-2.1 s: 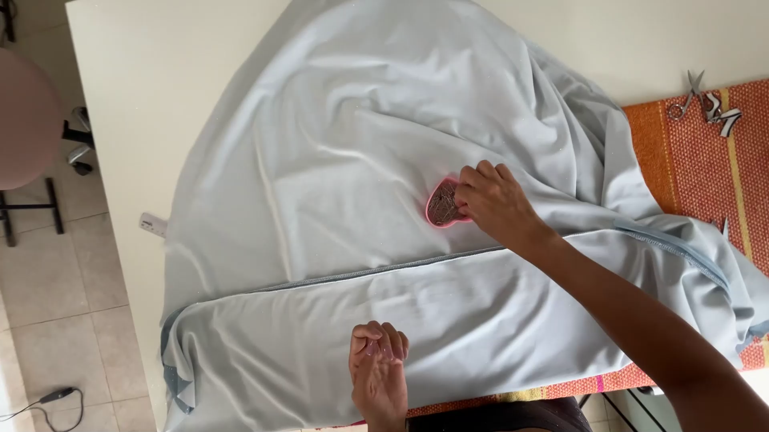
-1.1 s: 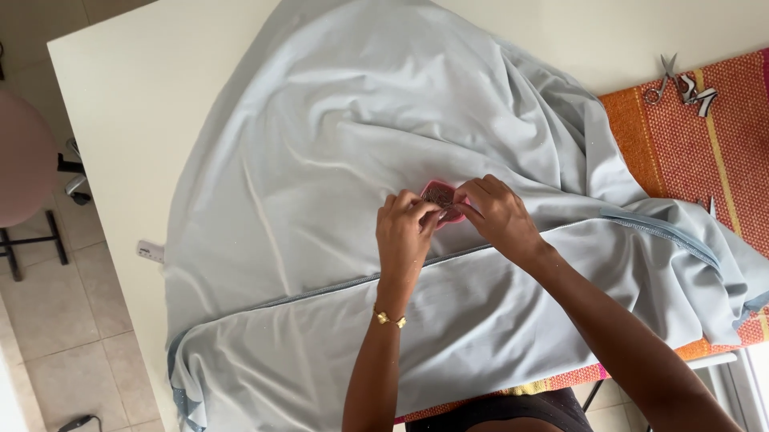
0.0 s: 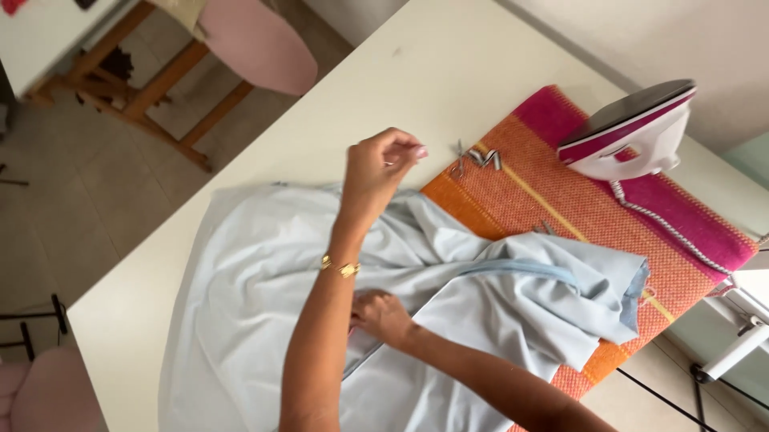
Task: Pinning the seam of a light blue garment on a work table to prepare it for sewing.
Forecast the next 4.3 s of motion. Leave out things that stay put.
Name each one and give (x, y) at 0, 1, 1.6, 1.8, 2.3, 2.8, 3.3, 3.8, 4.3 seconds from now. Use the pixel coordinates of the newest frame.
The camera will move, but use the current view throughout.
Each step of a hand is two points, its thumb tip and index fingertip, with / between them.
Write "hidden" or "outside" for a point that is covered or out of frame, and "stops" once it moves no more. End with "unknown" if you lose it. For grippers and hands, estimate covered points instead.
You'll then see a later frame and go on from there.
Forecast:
light blue garment: (379, 288) (379, 288) (378, 316) (380, 308) (381, 300) stops
left hand: (425, 149)/(421, 147) (422, 106)/(427, 104) (460, 290)/(450, 279) (476, 288)/(456, 280) (473, 286)/(464, 282) (481, 284)/(476, 273) (476, 284)/(475, 275) (479, 285)/(477, 277) (485, 276)/(473, 282)
right hand: (341, 322)/(351, 313) (369, 313)/(356, 325) (544, 323)/(540, 306) (533, 271)/(534, 264) (472, 278)/(477, 281) (477, 266)/(485, 268) (498, 269)/(504, 269) (557, 279)/(568, 280) (532, 227)/(534, 229)

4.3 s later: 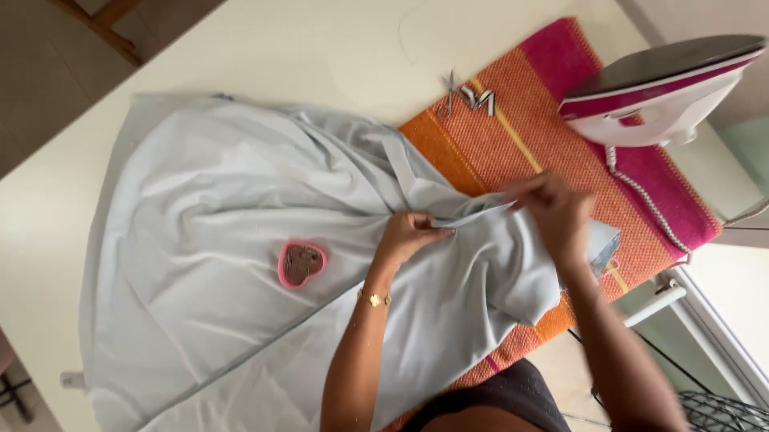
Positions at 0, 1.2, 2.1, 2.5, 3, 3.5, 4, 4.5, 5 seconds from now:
light blue garment: (336, 240) (336, 249) (334, 245) (334, 246) (332, 244) (334, 242) (335, 240) (296, 257) (295, 259)
left hand: (452, 231)/(439, 235) (439, 231)/(435, 227) (444, 230)/(442, 223) (444, 226)/(443, 215) (441, 230)/(436, 214) (426, 246)/(420, 245) (427, 247)/(426, 238) (431, 238)/(429, 231) (447, 230)/(446, 221)
right hand: (514, 185)/(515, 187) (452, 246)/(453, 244) (448, 240)/(450, 239) (446, 242)/(450, 243) (468, 229)/(469, 216) (458, 225)/(452, 220) (454, 224)/(452, 222) (336, 249)/(334, 238) (315, 263)/(314, 256)

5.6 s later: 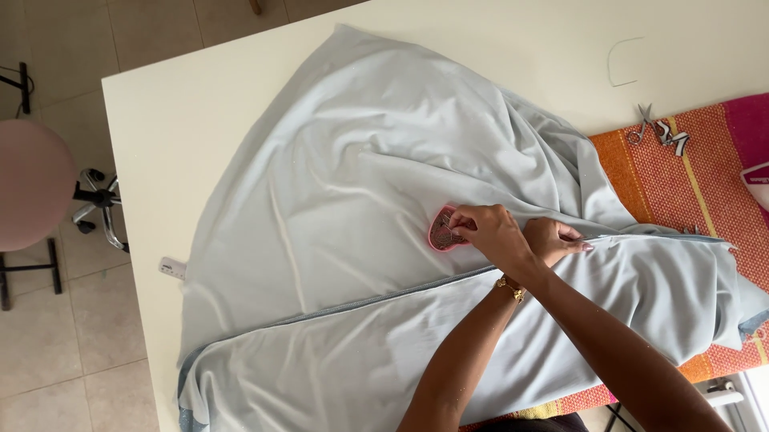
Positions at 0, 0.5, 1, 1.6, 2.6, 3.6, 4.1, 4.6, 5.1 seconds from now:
light blue garment: (402, 228) (409, 225) (463, 211) (499, 225) (506, 226) (504, 227) (482, 221) (405, 234) (409, 231)
metal sewing pin: (449, 227) (449, 225) (510, 238) (611, 273) (592, 256) (599, 251) hidden hidden hidden
left hand: (589, 248)/(586, 240) (589, 249)/(581, 240) (579, 251)/(568, 243) (596, 248)/(583, 245) (606, 254)/(610, 250) (583, 247)/(585, 236) (568, 250)/(555, 247) (566, 255)/(565, 250) (560, 253)/(558, 246)
right hand: (454, 233)/(453, 226) (454, 227)/(453, 221) (513, 243)/(514, 235) (608, 283)/(614, 281) (595, 263)/(590, 265) (603, 254)/(596, 260) (585, 237)/(585, 232) (447, 245)/(449, 231) (455, 234)/(458, 230)

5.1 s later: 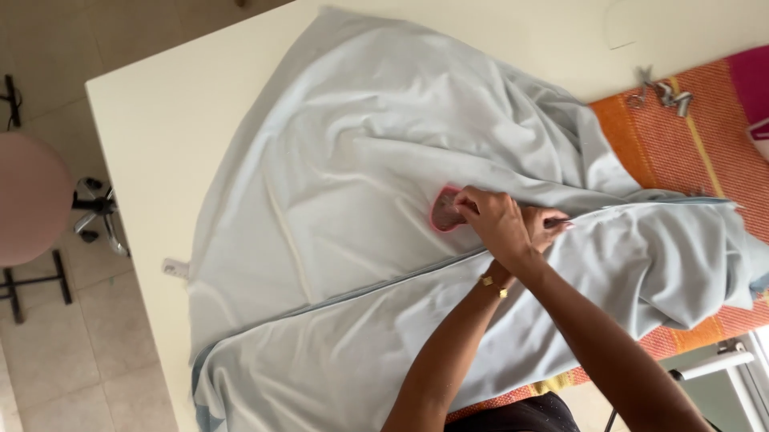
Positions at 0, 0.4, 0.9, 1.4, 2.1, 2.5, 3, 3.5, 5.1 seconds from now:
light blue garment: (408, 216) (482, 204) (502, 208) (500, 208) (504, 208) (501, 207) (504, 206) (499, 205) (413, 210)
metal sewing pin: (454, 206) (579, 238) (581, 232) (576, 233) (576, 236) (572, 240) (574, 235) (573, 235) hidden
left hand: (563, 226)/(561, 218) (570, 227)/(566, 221) (569, 226)/(563, 222) (568, 226)/(562, 222) (579, 225)/(573, 223) (574, 227)/(572, 223) (573, 227)/(571, 225) (565, 226)/(557, 213) (527, 226)/(520, 201)
right hand: (456, 214)/(458, 210) (583, 248)/(592, 236) (582, 239)/(588, 233) (576, 241)/(581, 236) (578, 245)/(581, 239) (574, 248)/(592, 231) (575, 240)/(598, 230) (576, 240)/(599, 239) (457, 212)/(464, 208)

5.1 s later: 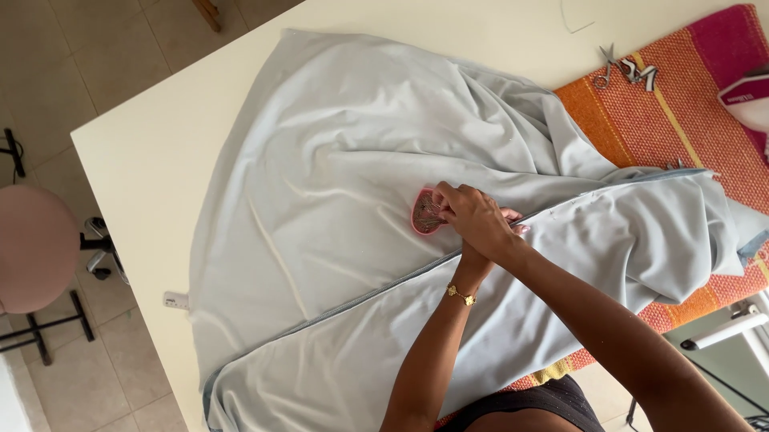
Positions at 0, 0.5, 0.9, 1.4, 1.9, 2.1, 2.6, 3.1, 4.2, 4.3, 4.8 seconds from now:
light blue garment: (396, 216) (406, 213) (427, 185) (406, 207) (405, 204) (404, 204) (407, 198) (465, 201) stops
metal sewing pin: hidden hidden hidden hidden hidden hidden (430, 205) (534, 238) (527, 229) stops
left hand: (510, 218)/(500, 195) (475, 209)/(459, 200) (489, 218)/(451, 207) (497, 215)/(464, 203) (519, 220)/(504, 209) (523, 229)/(521, 218) (491, 224)/(493, 223) (528, 222)/(517, 221) (534, 224)/(532, 219) (531, 222)/(530, 217) (525, 220)/(522, 218)
right hand: (438, 213)/(444, 208) (442, 212)/(444, 206) (461, 217)/(458, 207) (444, 210)/(443, 208) (436, 210)/(439, 212) (434, 213)/(441, 212) (437, 215)/(442, 212) (538, 244)/(543, 237) (528, 236)/(550, 222) (528, 236)/(550, 224) (533, 238)/(535, 237)

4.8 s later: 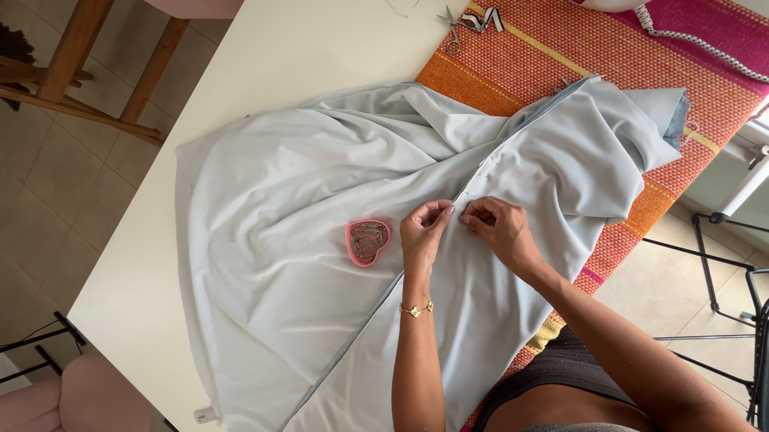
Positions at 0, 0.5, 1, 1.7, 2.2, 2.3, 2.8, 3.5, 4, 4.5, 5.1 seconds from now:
light blue garment: (394, 216) (393, 217) (356, 215) (345, 243) (345, 246) (347, 245) (349, 237) (392, 219) (392, 219) (390, 217) (342, 247)
metal sewing pin: hidden hidden hidden hidden (377, 231) (375, 233) (376, 215) (448, 229) (445, 231) (444, 233) hidden
left hand: (451, 207)/(450, 204) (444, 216)/(445, 206) (443, 235)/(437, 236) (413, 235)/(411, 244) (403, 231)/(404, 241) (404, 227)/(406, 237) (436, 229)/(439, 240) (437, 226)/(437, 222) (439, 230)/(440, 227) (432, 228)/(432, 218) (427, 255)/(421, 249)
right hand: (465, 220)/(467, 218) (463, 219)/(471, 209) (371, 217)/(372, 212) (357, 225)/(365, 231) (382, 231)/(376, 222) (379, 233)/(370, 224) (392, 225)/(382, 220) (454, 235)/(455, 230) (451, 235)/(457, 226) (448, 237)/(460, 227) (380, 235)/(382, 230)

